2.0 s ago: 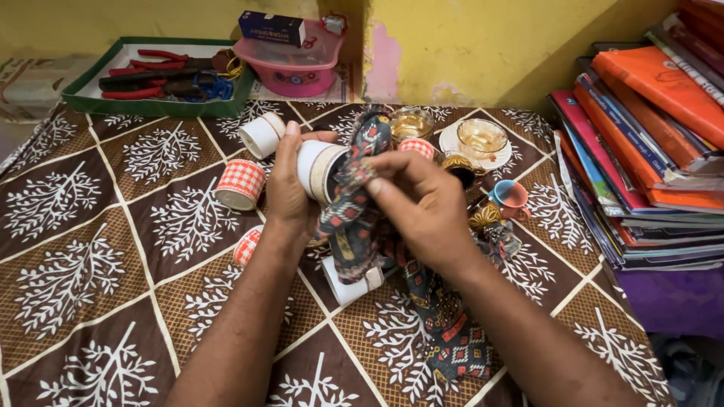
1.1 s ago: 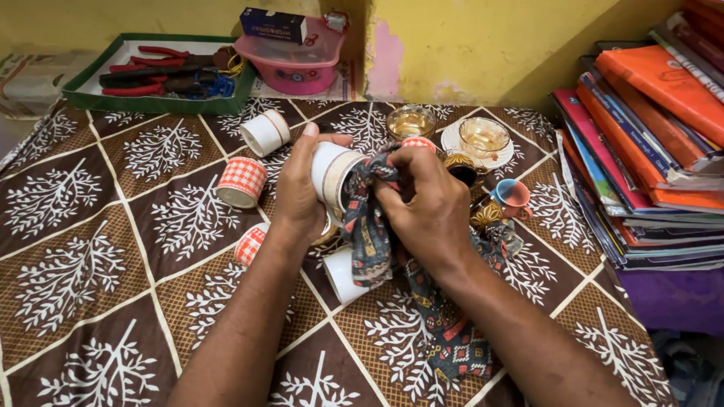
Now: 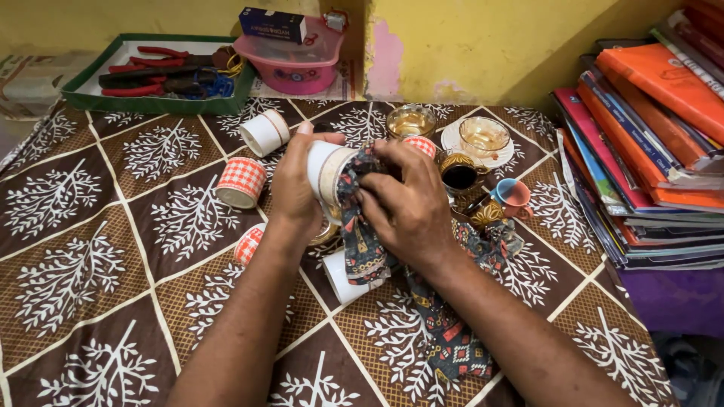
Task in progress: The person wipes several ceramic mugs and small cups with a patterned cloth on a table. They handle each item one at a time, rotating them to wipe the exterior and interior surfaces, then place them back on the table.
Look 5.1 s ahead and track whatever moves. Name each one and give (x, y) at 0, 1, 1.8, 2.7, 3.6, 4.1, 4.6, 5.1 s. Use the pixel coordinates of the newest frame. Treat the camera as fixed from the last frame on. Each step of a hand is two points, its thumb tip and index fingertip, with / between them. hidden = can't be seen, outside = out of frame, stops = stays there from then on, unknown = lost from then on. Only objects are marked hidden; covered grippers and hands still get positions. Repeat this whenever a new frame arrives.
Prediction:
white mug with gold band: (329, 174) (322, 172) (333, 176) (346, 186) (347, 170) (347, 168) (345, 169) (350, 160)
dark patterned cloth: (385, 254) (389, 257) (435, 285) (442, 290) (440, 289) (450, 240) (453, 235) (458, 230)
left hand: (303, 126)/(337, 138) (293, 128)/(331, 136) (308, 131)/(338, 144) (325, 140)/(349, 156) (316, 128)/(352, 149) (305, 129)/(338, 140) (318, 127)/(343, 154) (318, 132)/(339, 131)
right hand: (364, 195)/(370, 176) (350, 213)/(360, 171) (361, 221)/(352, 196) (363, 236)/(360, 208) (354, 220)/(352, 188) (345, 209)/(342, 179) (351, 212)/(351, 192) (352, 193)/(346, 172)

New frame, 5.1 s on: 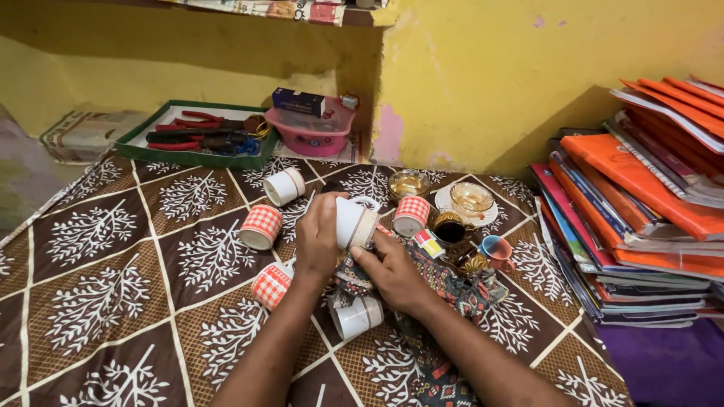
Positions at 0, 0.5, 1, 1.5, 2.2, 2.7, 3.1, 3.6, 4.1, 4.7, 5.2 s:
white mug with gold band: (354, 224) (351, 230) (351, 234) (347, 231) (343, 233) (354, 240) (344, 236) (335, 229) (339, 231) (343, 235) (353, 241)
dark patterned cloth: (446, 288) (439, 289) (444, 292) (442, 296) (439, 298) (445, 303) (415, 319) (419, 273) (409, 278) (410, 310) (415, 323)
left hand: (329, 199)/(345, 199) (328, 201)/(343, 204) (327, 204)/(346, 207) (321, 203)/(344, 206) (315, 203)/(342, 207) (330, 210)/(344, 213) (312, 206)/(339, 208) (299, 200)/(326, 201) (303, 203)/(329, 202) (310, 207)/(336, 204) (324, 212)/(348, 209)
right hand: (355, 251)/(350, 233) (350, 264)/(346, 236) (366, 266)/(355, 252) (368, 254)/(358, 231) (370, 250)/(359, 227) (377, 266)/(376, 253) (369, 253)/(361, 246) (430, 193)/(436, 205) (412, 201)/(394, 220) (384, 231)/(382, 215) (381, 238)/(384, 214)

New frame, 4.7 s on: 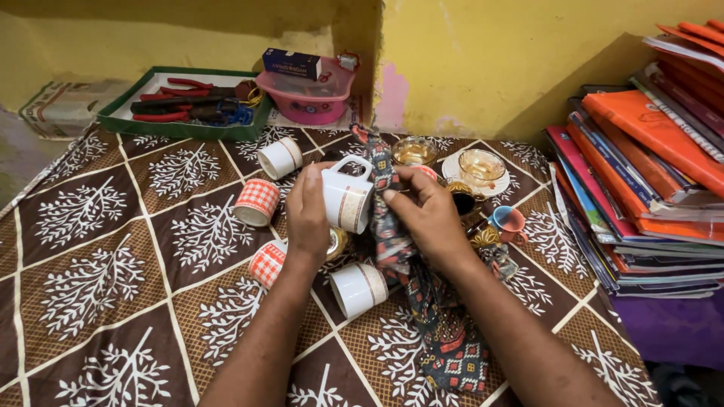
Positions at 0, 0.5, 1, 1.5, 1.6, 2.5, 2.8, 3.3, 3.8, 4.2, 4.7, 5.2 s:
white mug with gold band: (346, 200) (357, 206) (355, 212) (356, 213) (356, 213) (359, 218) (364, 211) (359, 215) (358, 214) (365, 207) (362, 211) (369, 207)
dark patterned cloth: (419, 277) (424, 290) stops
left hand: (310, 170)/(338, 167) (324, 175)/(350, 172) (328, 171)/(356, 184) (325, 170)/(360, 178) (332, 176)/(359, 181) (350, 184)/(366, 179) (354, 184)/(362, 180) (345, 177)/(363, 188) (337, 173)/(356, 188) (338, 180)/(345, 175) (340, 175)/(356, 191) (347, 180)/(353, 171)

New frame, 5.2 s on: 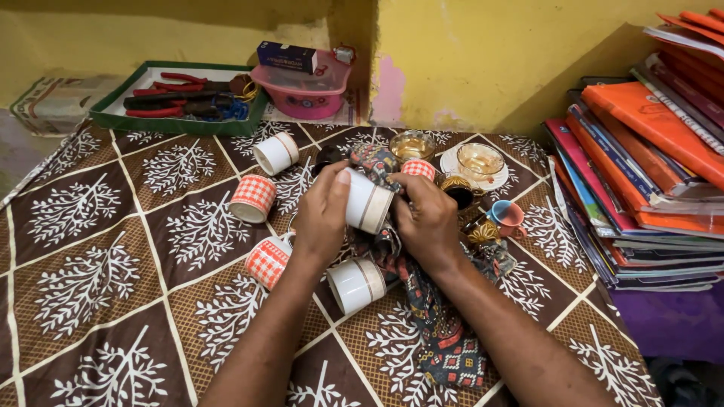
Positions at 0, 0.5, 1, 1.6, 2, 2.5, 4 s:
white mug with gold band: (365, 202) (367, 201) (362, 204) (363, 203) (365, 180) (351, 180) (359, 190)
dark patterned cloth: (419, 285) (417, 283) (415, 283) (417, 289) (416, 280) (418, 275) (450, 253)
left hand: (343, 175)/(350, 166) (344, 178)/(346, 169) (337, 172)/(352, 171) (342, 187)/(343, 162) (355, 179)/(345, 153) (351, 181)/(335, 150) (378, 195)/(351, 156)
right hand: (397, 196)/(394, 176) (395, 190)/(395, 176) (397, 191)/(399, 176) (371, 204)/(362, 200) (398, 179)/(407, 174) (390, 184)/(393, 182) (378, 194)/(388, 151)

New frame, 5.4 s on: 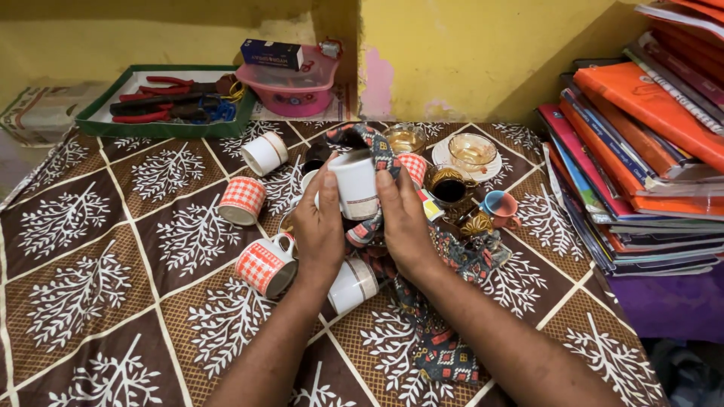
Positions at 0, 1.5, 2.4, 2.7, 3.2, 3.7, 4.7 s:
white mug with gold band: (355, 185) (347, 191) (351, 192) (344, 190) (343, 194) (346, 187) (344, 198)
left hand: (329, 176)/(333, 159) (352, 184)/(351, 169) (334, 176)/(350, 172) (353, 181)/(350, 174) (343, 183)/(340, 163) (337, 180)/(338, 159) (328, 182)/(332, 166)
right hand: (387, 177)/(390, 164) (365, 192)/(391, 145) (370, 188)/(391, 146) (367, 189)/(387, 147) (358, 197)/(382, 151) (380, 174)/(361, 178) (364, 190)/(372, 159)

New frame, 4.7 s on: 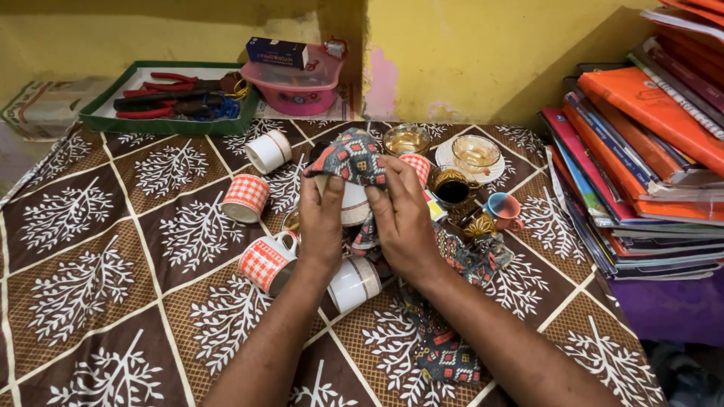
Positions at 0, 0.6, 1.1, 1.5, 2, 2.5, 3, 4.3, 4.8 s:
white mug with gold band: (350, 196) (346, 193) (339, 188) (346, 193) (343, 189) (334, 179) (323, 186) (343, 189) (349, 184)
dark patterned cloth: (446, 254) (414, 274) (413, 273) (419, 271) (416, 276) (415, 278) (438, 256) stops
left hand: (334, 180)/(337, 164) (329, 169)/(337, 162) (320, 166)/(327, 149) (330, 171)/(335, 155) (332, 175)/(326, 152) (301, 167)/(310, 148) (288, 169)/(306, 150) (308, 169)/(330, 158) (341, 173)/(331, 146)
right hand: (370, 188)/(378, 157) (375, 184)/(370, 178) (376, 189)/(372, 171) (376, 191)/(367, 181) (375, 181)/(369, 184) (377, 186)/(374, 193) (369, 197)/(355, 187) (370, 197)/(360, 176) (369, 197)/(373, 168)

